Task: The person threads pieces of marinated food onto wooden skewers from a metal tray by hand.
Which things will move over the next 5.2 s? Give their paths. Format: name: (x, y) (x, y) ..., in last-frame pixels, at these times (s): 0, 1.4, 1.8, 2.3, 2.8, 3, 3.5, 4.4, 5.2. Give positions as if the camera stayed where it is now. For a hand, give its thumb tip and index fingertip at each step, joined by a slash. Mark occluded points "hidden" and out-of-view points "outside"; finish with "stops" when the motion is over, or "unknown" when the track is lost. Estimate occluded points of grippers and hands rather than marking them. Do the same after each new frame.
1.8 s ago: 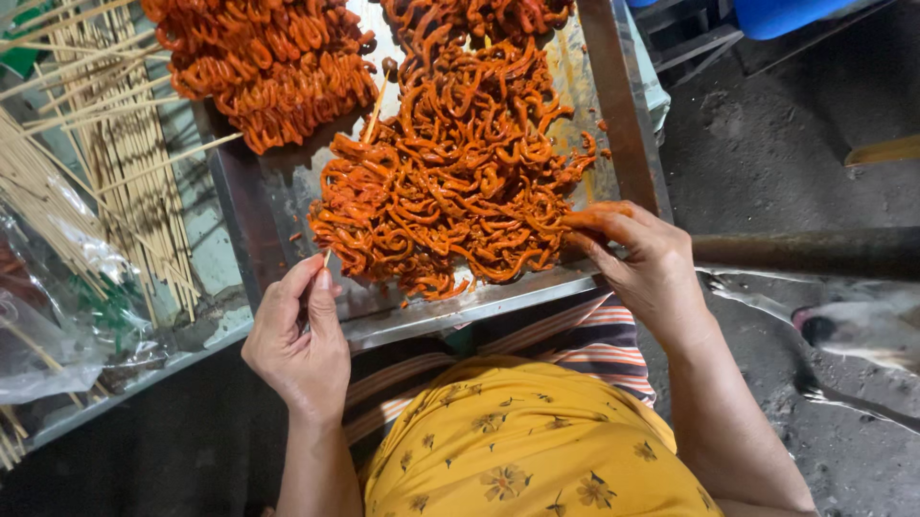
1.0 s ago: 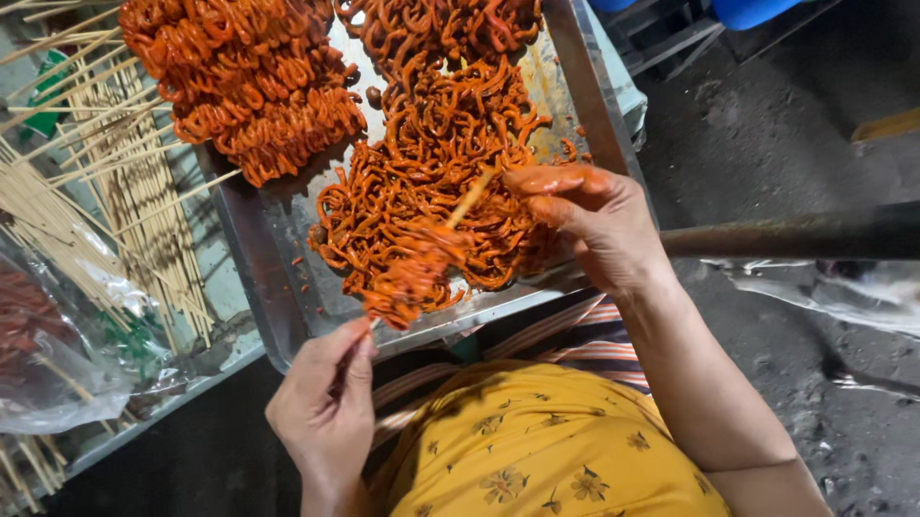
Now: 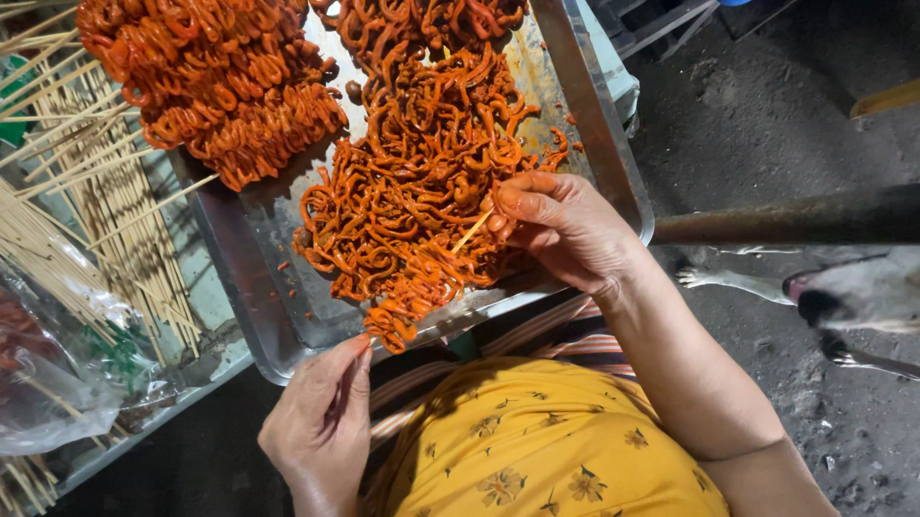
right hand: (517, 197)/(505, 196) (502, 195)/(490, 194) (505, 199)/(493, 197) (495, 190)/(472, 200) (458, 237)/(443, 219) (499, 203)/(487, 208) (481, 206)/(474, 184) (484, 201)/(482, 183) (501, 207)/(490, 173)

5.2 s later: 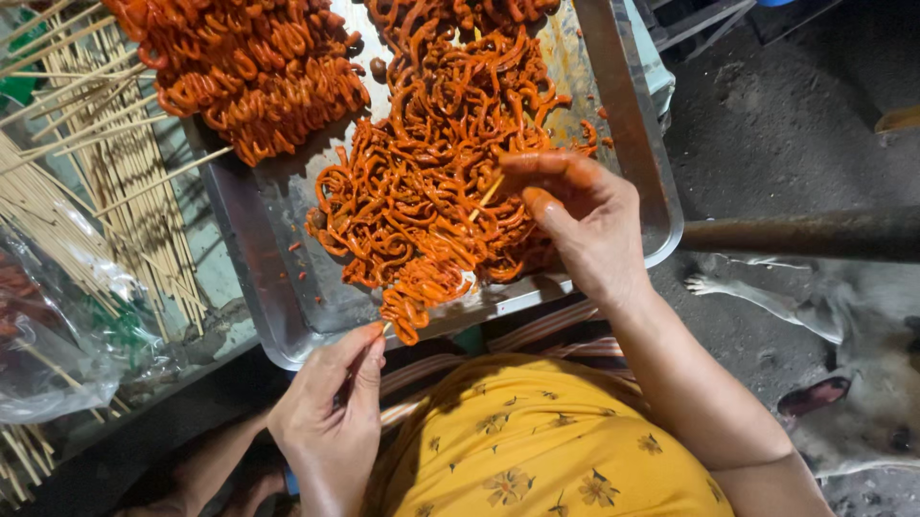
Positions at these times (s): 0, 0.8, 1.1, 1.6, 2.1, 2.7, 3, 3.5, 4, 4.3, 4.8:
wooden skewer threaded with orange marinated intestine: (438, 266) (432, 262) (434, 263) (436, 276) (431, 270) (424, 274) (421, 273) (423, 263) (437, 263) stops
left hand: (378, 344)/(369, 328) (367, 343)/(357, 327) (370, 343)/(360, 327) (367, 352)/(356, 337) (363, 349)/(355, 334) (364, 358)/(354, 341) (364, 357)/(355, 344) (371, 339)/(362, 327) (382, 342)/(373, 330) stops
right hand: (526, 193)/(516, 157) (521, 190)/(506, 175) (502, 217)/(475, 176) (503, 226)/(481, 208) (520, 189)/(505, 175) (512, 196)/(507, 173) (503, 205)/(495, 185) (555, 166)/(543, 131) (523, 171)/(505, 164) (519, 174)/(517, 154) (531, 172)/(522, 152)

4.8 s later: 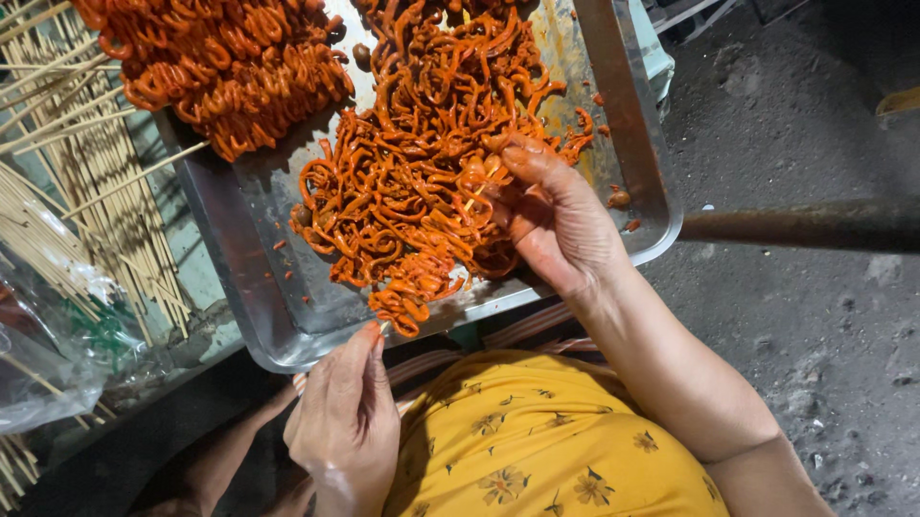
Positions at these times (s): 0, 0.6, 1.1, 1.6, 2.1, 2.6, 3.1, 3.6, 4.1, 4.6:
wooden skewer threaded with orange marinated intestine: (433, 258) (420, 262) (417, 265) (414, 259) (425, 255) (435, 239) (430, 235) (383, 219) stops
left hand: (377, 336)/(367, 328) (370, 340)/(360, 328) (366, 359)/(359, 335) (360, 355)/(355, 328) (370, 343)/(365, 322) (384, 328)/(372, 311) (378, 320)/(367, 308) (343, 313)/(335, 303) stops
right hand: (523, 163)/(514, 143) (509, 171)/(510, 156) (490, 179)/(489, 157) (483, 192)/(471, 166) (488, 175)/(471, 167) (474, 185)/(457, 181) (455, 224)/(439, 177) (586, 117)/(580, 88) (549, 118)/(566, 93) (588, 146)/(582, 119)

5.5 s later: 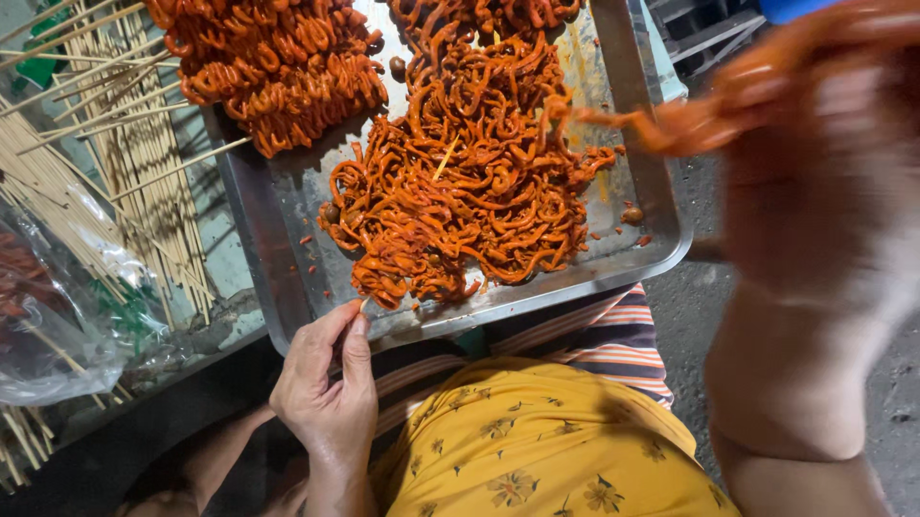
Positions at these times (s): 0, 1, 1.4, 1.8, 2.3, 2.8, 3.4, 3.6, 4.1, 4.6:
wooden skewer threaded with orange marinated intestine: (405, 230) (439, 260) (430, 261) (434, 261) (404, 246) (432, 257) stops
long strand of orange marinated intestine: (668, 126) (524, 189) (520, 195) (500, 198) (496, 189) (506, 180) (499, 187) (501, 183) (503, 176) (498, 176)
left hand: (358, 319)/(350, 308) (374, 333)/(365, 317) (358, 331)/(348, 317) (371, 332)/(360, 318) (347, 324)/(332, 311) (367, 337)/(357, 323) stops
right hand: (817, 109)/(808, 65) (544, 177)/(534, 161) (533, 187)/(525, 174) (512, 197)/(507, 181) (545, 206)/(548, 192) (540, 169)/(533, 155) (531, 182)/(528, 159) (525, 187)/(523, 164) (528, 174)/(520, 159) (518, 188)/(518, 164)

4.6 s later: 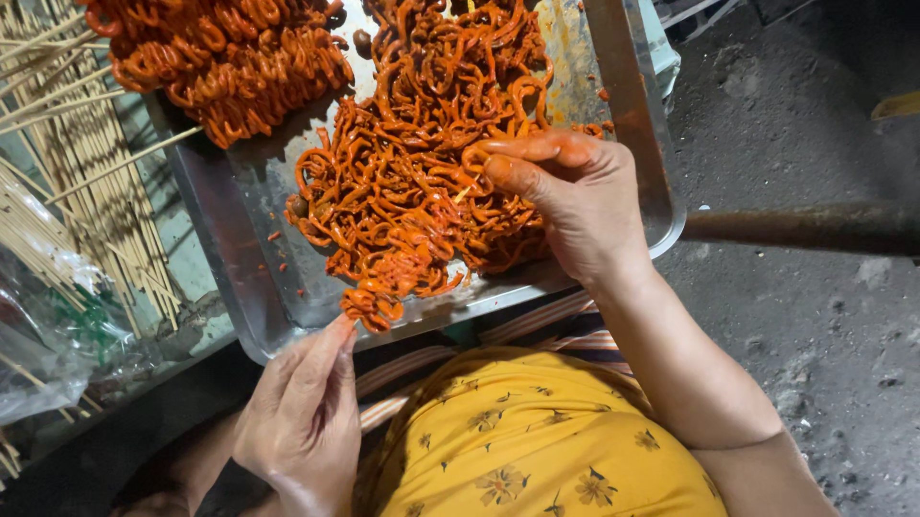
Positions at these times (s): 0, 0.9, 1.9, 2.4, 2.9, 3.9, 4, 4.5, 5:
wooden skewer threaded with orange marinated intestine: (411, 250) (428, 246) (423, 244) (422, 245) (405, 242) (415, 244) (418, 243) (418, 244) (379, 229)
long strand of orange marinated intestine: (479, 164) (475, 187) (485, 167) (483, 163) (476, 161) (469, 163) (473, 165) (466, 179) (460, 163)
left hand: (345, 336)/(333, 320) (366, 331)/(355, 317) (352, 335)/(337, 323) (352, 332)/(339, 318) (341, 326)/(327, 314) (351, 328)/(339, 321) (350, 328)/(341, 321) (356, 327)/(343, 322) (320, 329)/(303, 321)
right hand: (500, 175)/(500, 151) (488, 190)/(483, 171) (528, 157)/(516, 136) (517, 159)/(521, 140) (511, 168)/(501, 142) (504, 166)/(504, 144) (511, 168)/(506, 147) (496, 171)/(487, 156) (507, 177)/(506, 145)

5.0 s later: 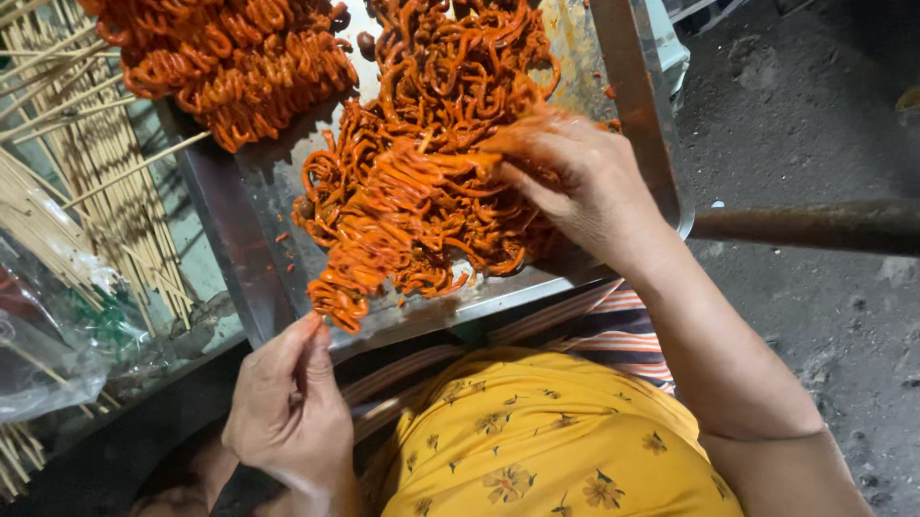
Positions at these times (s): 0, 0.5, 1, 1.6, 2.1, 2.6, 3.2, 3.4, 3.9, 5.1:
wooden skewer threaded with orange marinated intestine: (375, 230) (330, 244) (391, 243) (382, 238) (380, 238) (412, 243) (417, 243) (413, 246) (412, 250) (428, 230)
long strand of orange marinated intestine: (453, 162) (426, 185) (431, 183) (446, 175) (486, 179) (464, 183) (464, 169) (457, 173) (454, 182) (464, 164)
left hand: (319, 329)/(302, 321) (291, 341)/(273, 336) (333, 335)/(319, 324) (325, 332)/(311, 322) (327, 331)/(310, 321) (355, 331)/(342, 321) (360, 329)/(348, 321) (353, 331)/(343, 323) (353, 339)/(345, 328) (377, 328)/(367, 308)
right hand: (500, 175)/(498, 143) (490, 212)/(477, 190) (453, 224)/(448, 172) (492, 194)/(488, 173) (514, 187)/(497, 184) (501, 177)/(470, 191) (499, 160)/(491, 143) (497, 166)/(493, 148) (491, 169)/(483, 156) (474, 187)/(479, 139)

